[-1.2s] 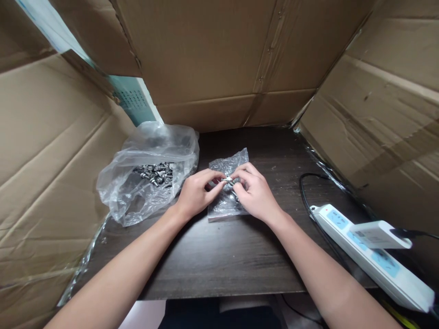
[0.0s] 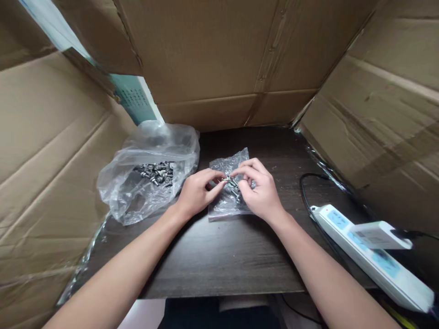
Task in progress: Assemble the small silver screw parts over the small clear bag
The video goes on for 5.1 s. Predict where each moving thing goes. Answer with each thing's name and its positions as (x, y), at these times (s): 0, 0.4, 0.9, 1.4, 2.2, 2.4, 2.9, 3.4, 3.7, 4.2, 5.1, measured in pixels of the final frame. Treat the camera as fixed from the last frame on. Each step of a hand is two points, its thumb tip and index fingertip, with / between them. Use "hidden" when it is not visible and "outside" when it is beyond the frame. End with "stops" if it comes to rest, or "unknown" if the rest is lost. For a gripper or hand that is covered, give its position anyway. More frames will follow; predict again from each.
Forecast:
right hand: (242, 180)/(230, 178) (244, 179)/(231, 174) (239, 180)/(230, 181) (240, 179)/(232, 185) (237, 181)/(229, 182) (238, 181)/(229, 181) (234, 180)/(228, 182) (232, 179)/(229, 181) (232, 177)/(231, 179) (236, 174)/(234, 182) (238, 180)/(232, 183)

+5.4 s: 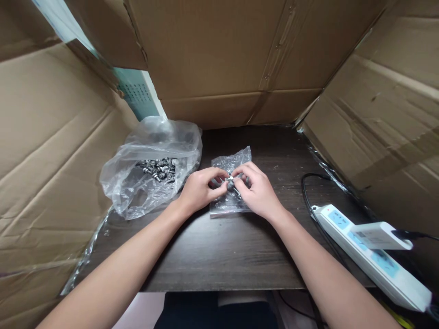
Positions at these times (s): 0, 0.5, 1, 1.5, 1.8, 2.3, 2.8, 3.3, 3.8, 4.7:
right hand: (238, 179)/(232, 180) (246, 177)/(237, 185) (247, 178)/(233, 178) (240, 183)/(233, 184) (240, 182)/(231, 179) (241, 181)/(231, 179) (245, 177)/(236, 182) (246, 178)/(234, 174) (240, 182)/(232, 183) (236, 174)/(235, 185)

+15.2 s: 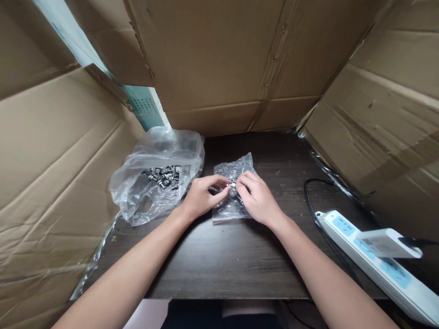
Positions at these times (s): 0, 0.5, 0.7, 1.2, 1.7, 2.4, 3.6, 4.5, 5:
right hand: (237, 183)/(239, 192) (237, 183)/(237, 192) (238, 183)/(239, 191) (242, 186)/(232, 177) (245, 184)/(237, 194) (243, 185)/(234, 188) (241, 188)/(231, 184) (240, 185)/(231, 184) (239, 192)/(231, 186)

